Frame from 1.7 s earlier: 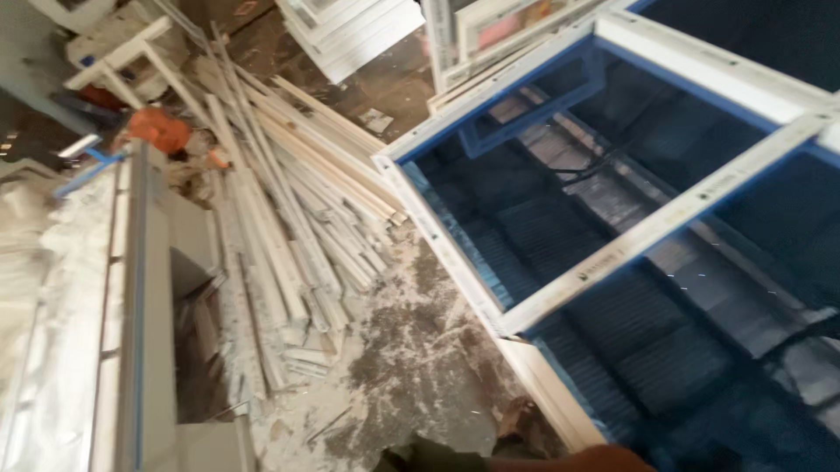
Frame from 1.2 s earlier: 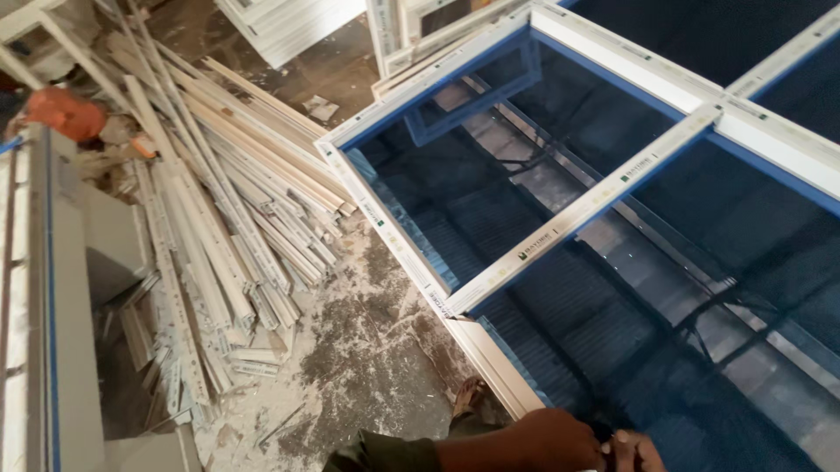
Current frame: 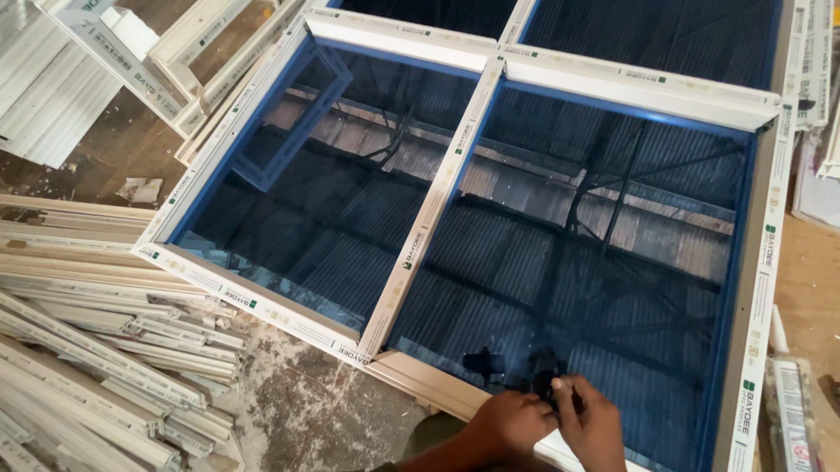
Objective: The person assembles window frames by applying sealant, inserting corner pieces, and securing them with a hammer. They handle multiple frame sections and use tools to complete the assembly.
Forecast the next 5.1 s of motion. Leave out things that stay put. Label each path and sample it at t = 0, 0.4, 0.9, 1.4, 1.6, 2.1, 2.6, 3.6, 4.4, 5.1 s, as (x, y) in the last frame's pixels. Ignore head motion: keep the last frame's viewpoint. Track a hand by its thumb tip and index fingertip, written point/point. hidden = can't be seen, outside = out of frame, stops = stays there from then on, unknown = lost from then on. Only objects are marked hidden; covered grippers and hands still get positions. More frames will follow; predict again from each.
white mitred PVC glazing bead: (509, 422) (547, 424) (554, 427) (565, 419) (567, 417) (569, 414) (583, 405) (577, 401) (567, 410) (548, 398)
small piece of sandpaper: (556, 384) (565, 388) (559, 401) (570, 391) (572, 390) (576, 382) (620, 384) (602, 373) (598, 378) (606, 371)
left hand: (551, 467)/(541, 431) (522, 441)/(527, 404) (523, 443)/(507, 399) (533, 432)/(516, 387) (536, 432)/(519, 388) (542, 421)/(524, 376) (543, 416)/(529, 371) (545, 413)/(534, 371) (537, 422)/(533, 377) (535, 403)/(536, 359)
right hand: (556, 383)/(559, 386) (563, 390)/(566, 392) (561, 401)/(567, 401) (571, 388)/(578, 393) (572, 386)/(580, 391) (577, 380)/(585, 387) (614, 383)/(621, 390) (603, 372)/(609, 385) (595, 378)/(603, 383) (602, 369)/(610, 374)

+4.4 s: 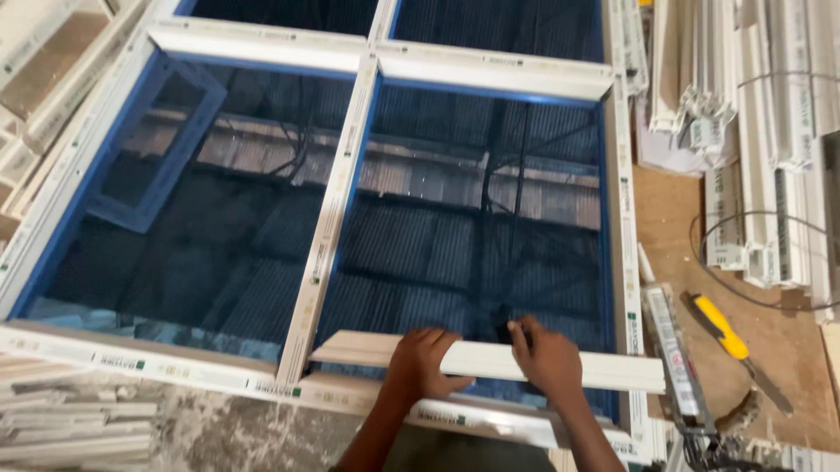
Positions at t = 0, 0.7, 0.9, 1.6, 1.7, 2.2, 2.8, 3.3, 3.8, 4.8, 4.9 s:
white mitred PVC glazing bead: (486, 361) (477, 346) (477, 334) (482, 345) (483, 344) (478, 340) (453, 324) (455, 321) (452, 318) (474, 335) (477, 336)
small piece of sandpaper: (513, 325) (518, 316) (516, 307) (517, 316) (517, 317) (533, 324) (497, 327) (494, 323) (496, 323) (522, 342) (522, 342)
left hand: (469, 381)/(457, 341) (464, 364)/(457, 324) (466, 352)/(459, 313) (479, 313)/(451, 329) (479, 312)/(451, 328) (476, 307)/(453, 324) (472, 293)/(454, 310) (468, 290)/(452, 307) (467, 288)/(453, 305) (465, 306)/(454, 313) (465, 308)/(455, 313)
right hand: (510, 325)/(519, 328) (513, 316)/(523, 319) (512, 309)/(523, 312) (515, 315)/(523, 317) (515, 315)/(523, 314) (532, 326)/(530, 316) (507, 341)/(502, 329) (504, 340)/(496, 327) (502, 335)/(496, 323) (528, 352)/(522, 344) (528, 355)/(523, 346)

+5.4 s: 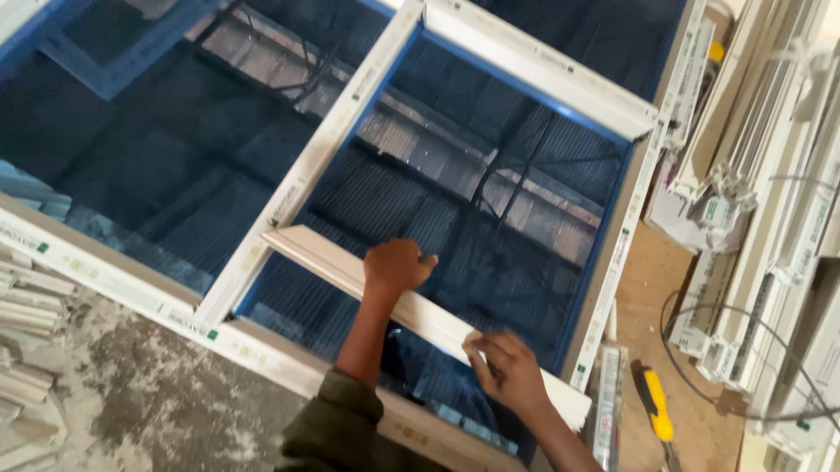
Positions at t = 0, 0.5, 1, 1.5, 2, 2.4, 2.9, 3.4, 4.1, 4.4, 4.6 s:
left hand: (435, 261)/(415, 268) (436, 255)/(417, 260) (457, 270)/(438, 274) (466, 260)/(448, 263) (472, 251)/(454, 261) stops
right hand: (472, 354)/(474, 347) (473, 351)/(471, 339) (472, 349)/(469, 338) (472, 349)/(470, 341) (473, 348)/(469, 335) (476, 349)/(476, 339) (482, 355)/(473, 340) (481, 354)/(475, 338) (478, 352)/(469, 335) (484, 358)/(473, 338) (495, 367)/(479, 342)

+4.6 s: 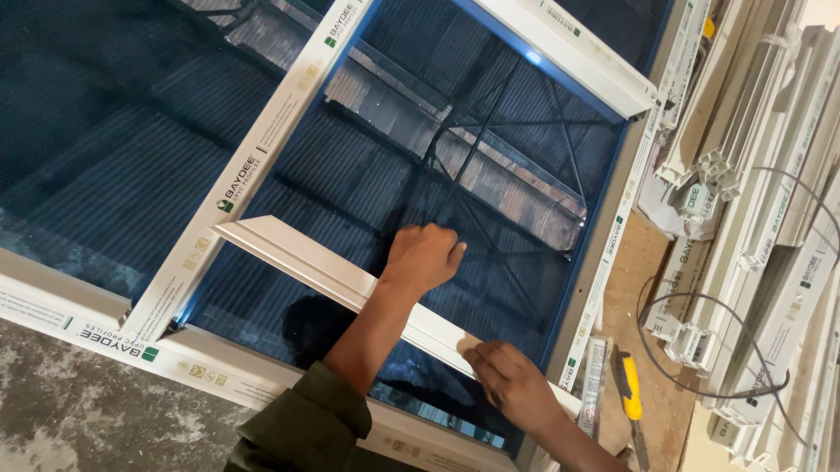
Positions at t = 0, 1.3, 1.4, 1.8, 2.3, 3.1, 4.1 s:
white mitred PVC glazing bead: (402, 315) (396, 291) (392, 290) (392, 296) (387, 293) (392, 301) (428, 331)
small piece of sandpaper: (467, 345) (569, 387) (560, 383) (489, 341) (478, 335) (455, 326) (497, 333)
left hand: (464, 245)/(445, 254) (461, 318)/(458, 295) (456, 321)/(455, 299) (462, 317)/(454, 299) (467, 261)/(456, 255) (464, 260)/(458, 252) (463, 268)/(450, 269)
right hand: (486, 379)/(471, 354) (570, 401)/(567, 388) (559, 393)/(557, 382) (495, 357)/(488, 343) (488, 350)/(479, 342) (465, 338)/(457, 332) (493, 339)/(499, 333)

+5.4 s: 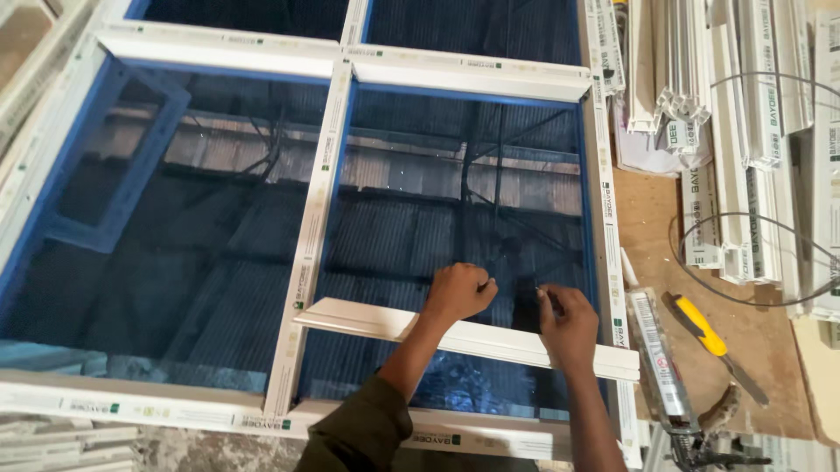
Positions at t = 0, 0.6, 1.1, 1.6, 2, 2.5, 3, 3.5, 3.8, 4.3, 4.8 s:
small piece of sandpaper: (542, 291) (553, 294) (552, 298) (552, 298) (556, 288) (561, 289) (559, 285) (556, 291) (554, 289) stops
left hand: (494, 282)/(480, 289) (499, 277)/(482, 285) (496, 272)/(477, 285) (495, 274)/(478, 284) (495, 278)/(477, 287) (523, 315)/(504, 312) (509, 360)/(491, 320) stops
right hand: (542, 292)/(544, 288) (553, 297)/(554, 291) (551, 301)/(551, 295) (551, 300)/(551, 295) (556, 293)/(556, 287) (562, 290)/(562, 290) (558, 284)/(560, 300) (556, 289)/(561, 305) (553, 288)/(560, 305) stops

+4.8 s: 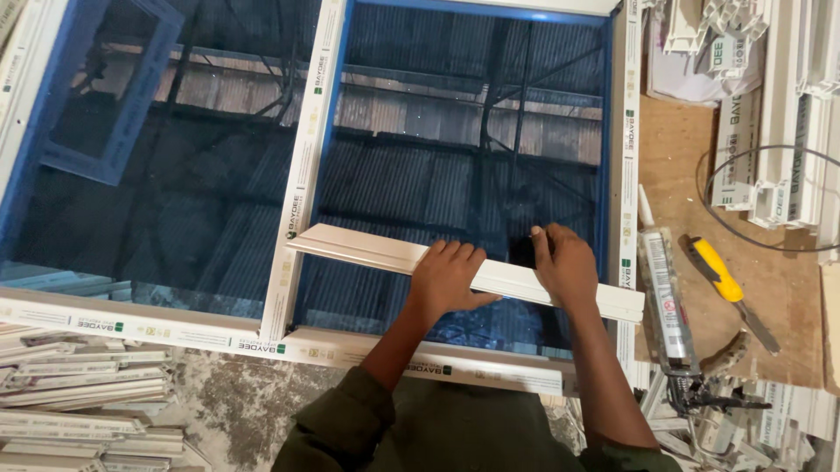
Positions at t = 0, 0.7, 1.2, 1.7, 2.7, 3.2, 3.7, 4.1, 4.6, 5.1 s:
white mitred PVC glazing bead: (466, 271) (465, 274) (464, 275) (461, 274) (456, 273) (453, 271) (453, 271) (454, 270) (435, 276) (431, 275)
small piece of sandpaper: (537, 229) (535, 232) (536, 234) (534, 233) (534, 235) (540, 222) (549, 217) (449, 255) (453, 253) (500, 247)
left hand: (496, 300)/(474, 263) (493, 302)/(473, 265) (494, 303)/(472, 267) (501, 306)/(473, 265) (490, 245)/(474, 251) (424, 182)/(416, 198) (428, 188)/(413, 209) (435, 184)/(420, 207) (431, 235)/(418, 234) (460, 208)/(440, 234)
right hand: (535, 229)/(544, 246) (534, 230)/(542, 246) (534, 230)/(541, 242) (531, 234)/(537, 235) (532, 234)/(537, 232) (539, 224)/(546, 222) (548, 210)/(554, 213) (454, 247)/(458, 247) (454, 260)/(461, 251) (501, 248)/(507, 247)

